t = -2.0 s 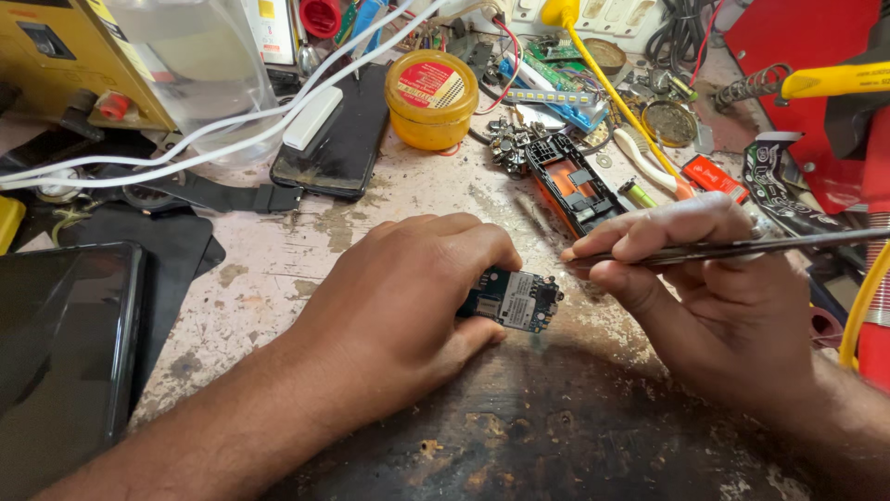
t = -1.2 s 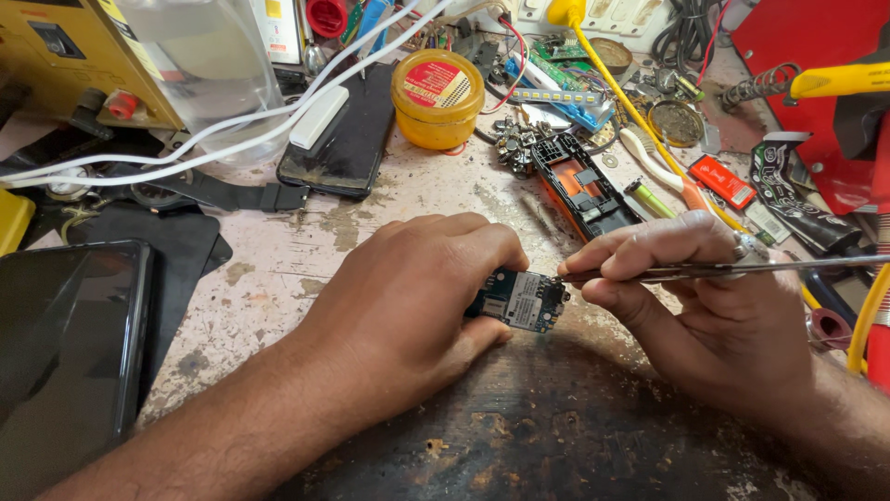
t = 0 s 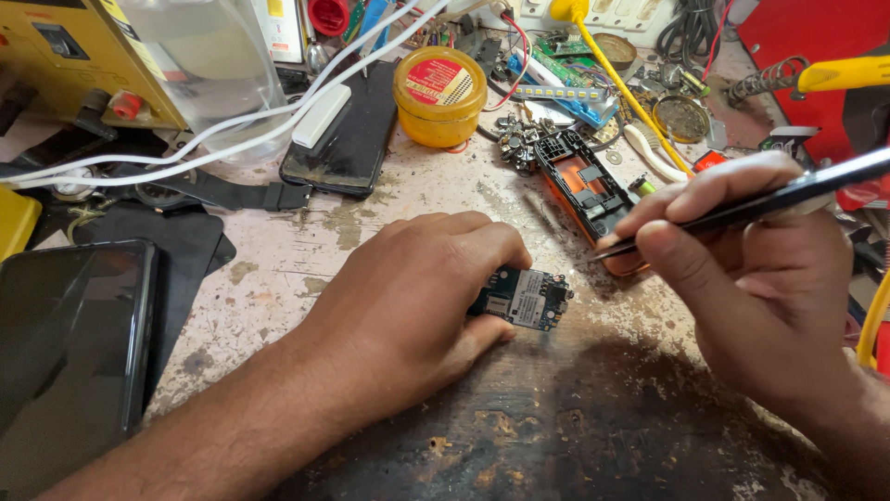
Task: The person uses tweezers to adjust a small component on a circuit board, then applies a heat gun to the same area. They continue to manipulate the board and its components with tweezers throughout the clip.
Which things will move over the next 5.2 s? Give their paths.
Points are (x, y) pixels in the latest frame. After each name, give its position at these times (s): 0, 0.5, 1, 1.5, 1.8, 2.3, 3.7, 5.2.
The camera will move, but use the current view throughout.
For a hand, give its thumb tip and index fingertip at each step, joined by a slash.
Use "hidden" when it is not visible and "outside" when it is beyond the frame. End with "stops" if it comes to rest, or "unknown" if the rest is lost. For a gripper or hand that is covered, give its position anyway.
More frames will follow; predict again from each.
phone circuit board: (509, 296) (524, 309) (526, 310) (535, 312) (532, 318) (517, 319) stops
metal tweezers: (751, 209) (611, 263) (619, 224) (625, 215) (625, 208) (751, 179) (718, 234) (717, 241)
left hand: (509, 336)/(512, 268) (518, 345)/(527, 284) (518, 352)/(531, 288) (526, 358)/(539, 283) (521, 364)/(532, 294) (505, 363)/(520, 295) (505, 359)/(519, 301) (507, 359)/(515, 305)
right hand: (657, 241)/(683, 212) (593, 283)/(591, 241) (604, 294)/(582, 244) (613, 298)/(589, 234) (610, 275)/(593, 244) (632, 263)/(623, 235) (598, 302)/(611, 259) (588, 304)/(595, 255)

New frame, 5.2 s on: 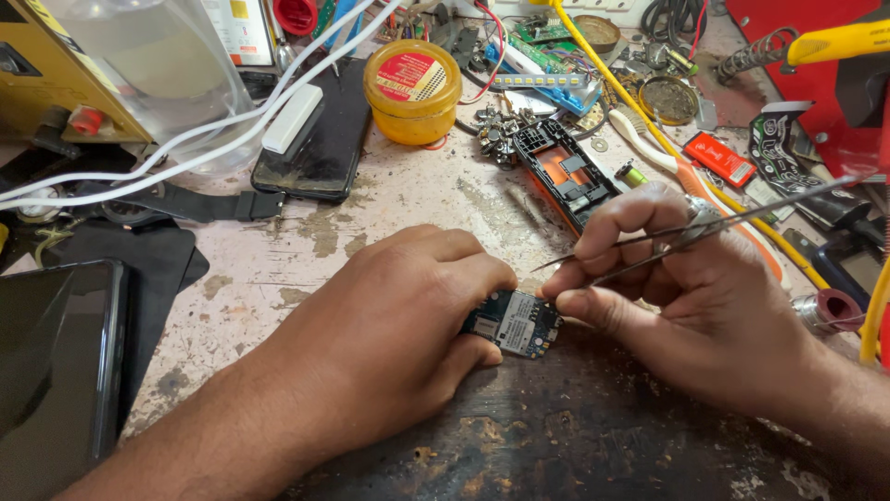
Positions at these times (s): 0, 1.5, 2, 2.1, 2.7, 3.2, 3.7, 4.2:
phone circuit board: (499, 319) (500, 319) (484, 351) (483, 343) (484, 257) (475, 229) (481, 243) (479, 241)
metal tweezers: (702, 230) (733, 209) (540, 271) (556, 304) stops
white and orange toothbrush: (697, 188) (697, 188) (697, 188) (697, 188) (703, 177) (682, 217) (685, 222) (669, 220)
left hand: (497, 359)/(503, 303) (495, 361)/(508, 297) (484, 398)/(490, 331) (486, 392)/(493, 321) (498, 304)/(488, 220) (484, 275)/(482, 180) (489, 285)/(492, 191) (493, 280)/(488, 188)
right hand: (580, 298)/(585, 247) (588, 285)/(609, 231) (583, 345)/(552, 286) (589, 311)/(579, 280) (699, 183)/(719, 177) (691, 215)/(668, 204) (701, 226)/(687, 217) (682, 218)/(665, 214)

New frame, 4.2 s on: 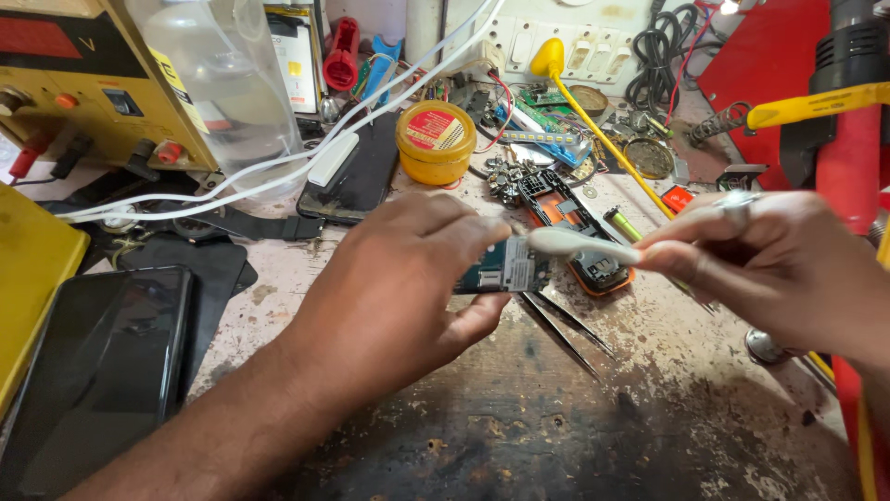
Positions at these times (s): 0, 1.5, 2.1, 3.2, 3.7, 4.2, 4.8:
phone circuit board: (487, 267) (475, 222) (507, 271) (551, 256) (556, 258) (570, 281) (564, 251)
white and orange toothbrush: (651, 259) (659, 261) (661, 214) (646, 239) stops
left hand: (497, 302)/(496, 222) (496, 258)/(476, 182) (521, 314)/(518, 230) (508, 303)/(519, 206) (515, 307)/(526, 214) (537, 332)/(546, 232) (509, 294)/(520, 200)
right hand: (663, 258)/(648, 255) (659, 259)/(645, 253) (660, 222)/(672, 191) (591, 306)/(609, 229) (569, 330)/(595, 261) (574, 323)/(595, 321) (599, 304)/(653, 193)

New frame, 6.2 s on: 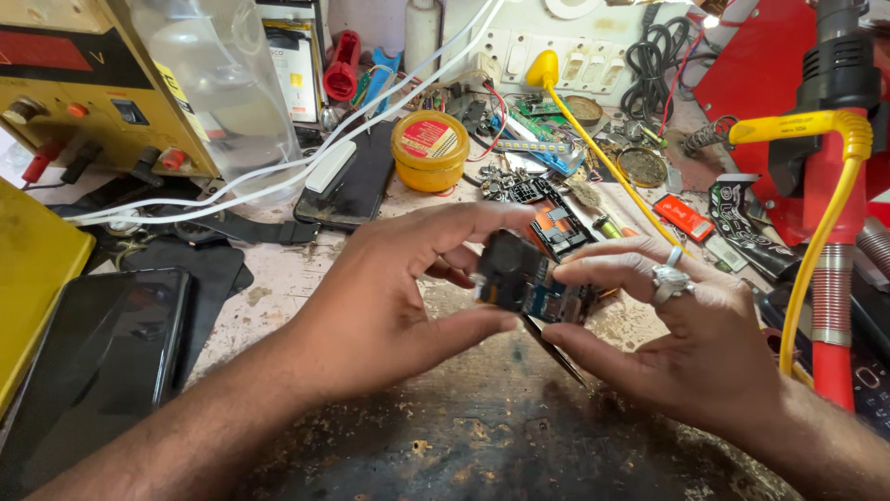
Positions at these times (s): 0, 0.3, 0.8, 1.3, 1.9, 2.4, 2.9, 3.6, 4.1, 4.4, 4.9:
phone circuit board: (542, 284) (580, 298) (582, 313) (532, 289) (535, 303) (553, 300) (565, 302) (569, 304) (562, 313) (559, 311) (532, 326)
left hand: (508, 329)/(530, 210) (529, 352)/(546, 230) (546, 336)/(533, 261) (534, 330)/(542, 296) (537, 337)/(555, 312) (559, 370)/(564, 257) (567, 415)/(547, 269) (571, 419)/(556, 263) (541, 372)/(554, 266) (527, 360)/(553, 285) (546, 355)/(544, 311)
right hand: (559, 338)/(568, 274) (571, 361)/(566, 273) (566, 372)/(555, 279) (585, 301)/(606, 230) (569, 317)/(570, 283) (569, 318)/(585, 288) (589, 317)/(655, 263) (596, 306)/(644, 276) (587, 303)/(623, 265) (600, 299)/(660, 233) (575, 341)/(610, 265)

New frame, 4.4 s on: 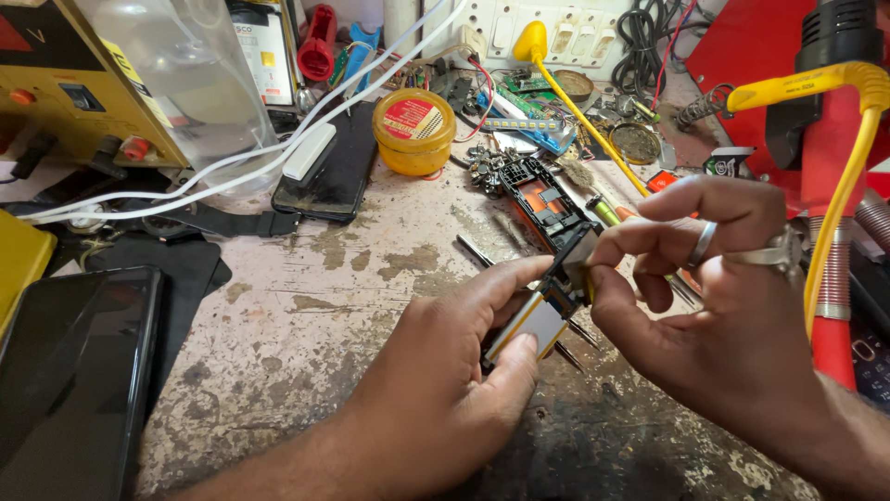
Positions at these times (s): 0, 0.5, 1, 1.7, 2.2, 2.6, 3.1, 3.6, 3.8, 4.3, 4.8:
phone circuit board: (553, 295) (526, 312) (519, 298) (528, 302) (532, 303) (534, 301) (520, 331) (478, 308) (480, 312) (471, 311) (466, 328)
metal tweezers: (485, 263) (485, 263) (485, 263) (485, 263) (485, 263) (485, 263) (485, 263) (485, 263) (536, 310) (539, 238) (603, 311)
left hand: (523, 347)/(547, 269) (542, 341)/(539, 296) (527, 306)/(518, 276) (557, 371)/(534, 264) (556, 370)/(534, 253) (558, 368)/(537, 233) (530, 337)/(541, 252) (488, 280)/(477, 235) (491, 272)/(501, 234) (483, 286)/(474, 275) (470, 297)/(456, 291)
right hand: (595, 281)/(656, 211) (570, 325)/(605, 246) (548, 338)/(583, 224) (566, 315)/(590, 232) (575, 305)/(601, 229) (575, 307)/(601, 220) (560, 339)/(576, 248) (563, 305)/(578, 262) (535, 339)/(541, 300) (572, 291)/(567, 217) (565, 329)/(579, 305)

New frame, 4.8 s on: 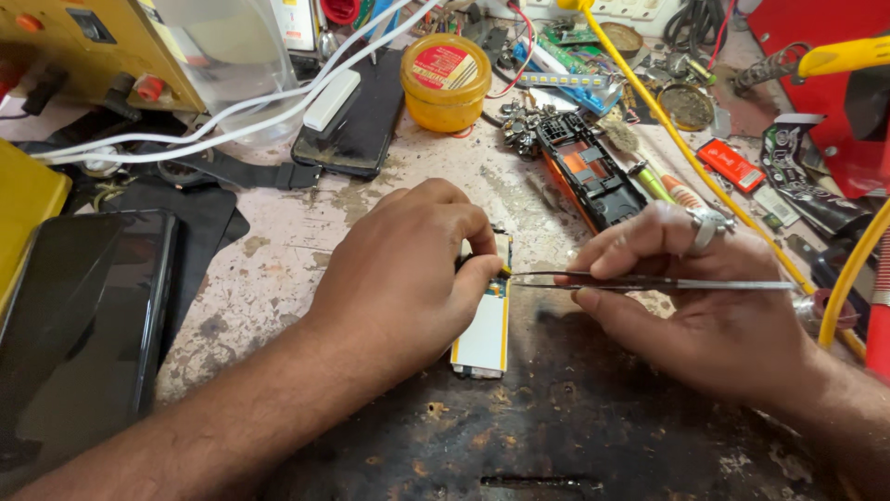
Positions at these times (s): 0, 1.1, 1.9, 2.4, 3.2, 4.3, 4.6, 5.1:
phone circuit board: (488, 296) (497, 299) (500, 299) (499, 298) (497, 299) (508, 307) stops
metal tweezers: (651, 283) (644, 300) (641, 308) (638, 310) (639, 312) (584, 321) (595, 318) (599, 287)
right hand: (592, 303)/(610, 279) (591, 304)/(608, 293) (589, 315)/(600, 296) (589, 315)/(603, 297) (589, 321)/(601, 300) (564, 315)/(531, 288) (570, 309)/(539, 286) (579, 303)/(597, 252)

